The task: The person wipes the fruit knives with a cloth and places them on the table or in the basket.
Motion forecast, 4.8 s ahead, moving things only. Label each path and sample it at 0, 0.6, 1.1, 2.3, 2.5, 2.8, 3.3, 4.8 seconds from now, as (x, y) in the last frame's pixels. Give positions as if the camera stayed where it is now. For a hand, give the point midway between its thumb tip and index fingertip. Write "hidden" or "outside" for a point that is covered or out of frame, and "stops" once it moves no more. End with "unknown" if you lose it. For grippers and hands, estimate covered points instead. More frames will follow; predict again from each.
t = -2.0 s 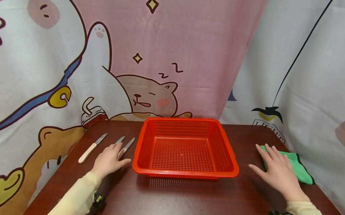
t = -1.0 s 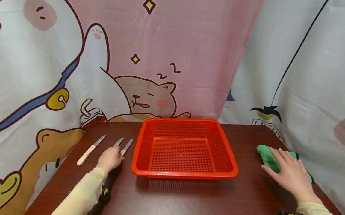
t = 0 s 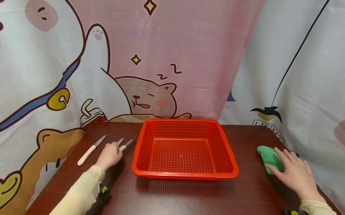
fruit knife with a pale handle: (122, 149) (119, 134) (127, 129) (151, 129) (155, 129) (159, 131) (166, 133) (173, 137)
green cloth: (275, 160) (275, 160) (276, 160) (270, 161) (270, 161) (267, 161) (259, 141) (187, 136)
left hand: (123, 153) (123, 136) (131, 130) (158, 130) (161, 130) (165, 132) (172, 135) (179, 138)
right hand: (276, 157) (276, 152) (275, 152) (272, 158) (272, 159) (269, 158) (259, 138) (190, 136)

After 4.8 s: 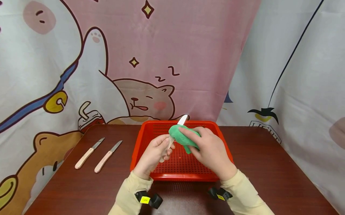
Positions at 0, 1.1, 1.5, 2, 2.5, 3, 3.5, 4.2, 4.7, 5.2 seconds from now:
green cloth: (184, 137) (193, 127) (197, 125) (201, 122) (188, 132) (181, 137) (182, 135) (190, 129) (194, 126) (200, 124)
right hand: (188, 138) (198, 127) (201, 125) (206, 122) (195, 131) (186, 138) (187, 135) (195, 128) (198, 126) (205, 123)

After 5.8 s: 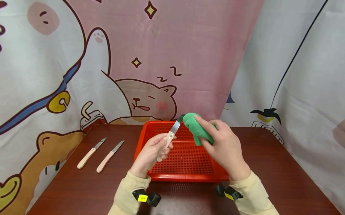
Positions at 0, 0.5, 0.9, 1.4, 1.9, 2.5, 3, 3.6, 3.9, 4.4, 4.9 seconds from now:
fruit knife with a pale handle: (170, 136) (170, 140) (171, 142) (171, 140) (173, 138) (174, 139) (172, 138) (172, 132) (172, 131) (174, 128) (175, 132)
green cloth: (197, 128) (183, 138) (181, 139) (183, 137) (190, 130) (200, 126) (207, 127) (208, 129) (206, 129) (193, 136) (187, 137)
left hand: (176, 138) (177, 140) (177, 140) (177, 140) (178, 141) (179, 142) (178, 140) (177, 135) (175, 133) (174, 130) (176, 133)
right hand: (203, 128) (188, 137) (186, 139) (188, 136) (195, 129) (205, 126) (212, 126) (213, 128) (211, 129) (199, 134) (192, 136)

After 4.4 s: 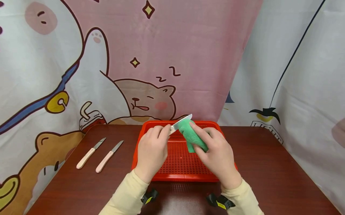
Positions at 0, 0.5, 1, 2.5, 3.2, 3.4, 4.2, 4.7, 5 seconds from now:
fruit knife with a pale handle: (172, 128) (173, 132) (175, 133) (166, 131) (171, 133) (170, 134) (174, 134) stops
green cloth: (191, 136) (186, 137) (189, 135) (204, 130) (185, 138) (184, 139) (190, 136) (200, 134) (202, 134)
right hand: (198, 134) (191, 136) (195, 134) (208, 128) (191, 138) (189, 139) (195, 135) (204, 131) (206, 131)

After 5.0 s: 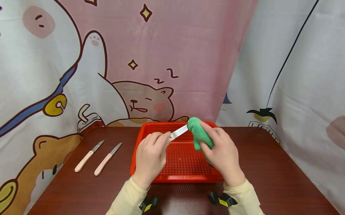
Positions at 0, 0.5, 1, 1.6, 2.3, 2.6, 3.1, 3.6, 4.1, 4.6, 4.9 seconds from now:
fruit knife with a pale handle: (171, 136) (170, 136) (172, 134) (172, 137) (174, 137) (175, 136) (175, 135) (179, 127) (178, 134) (173, 139) (174, 142)
green cloth: (200, 134) (208, 134) (187, 139) (184, 142) (198, 137) (203, 137) (215, 136) (227, 135) stops
left hand: (173, 137) (171, 137) (173, 134) (177, 136) (176, 137) (177, 137) (176, 137) (181, 130) (181, 136) (177, 141) (178, 143)
right hand: (204, 132) (211, 130) (194, 139) (189, 141) (203, 136) (208, 135) (220, 130) (231, 127) stops

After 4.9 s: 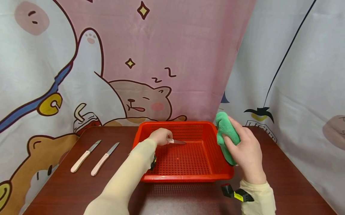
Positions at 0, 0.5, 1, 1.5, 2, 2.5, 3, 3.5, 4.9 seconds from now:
left hand: (176, 143) (175, 143) (176, 139) (180, 132) (172, 123) (144, 127) (120, 144) (111, 155) (109, 156)

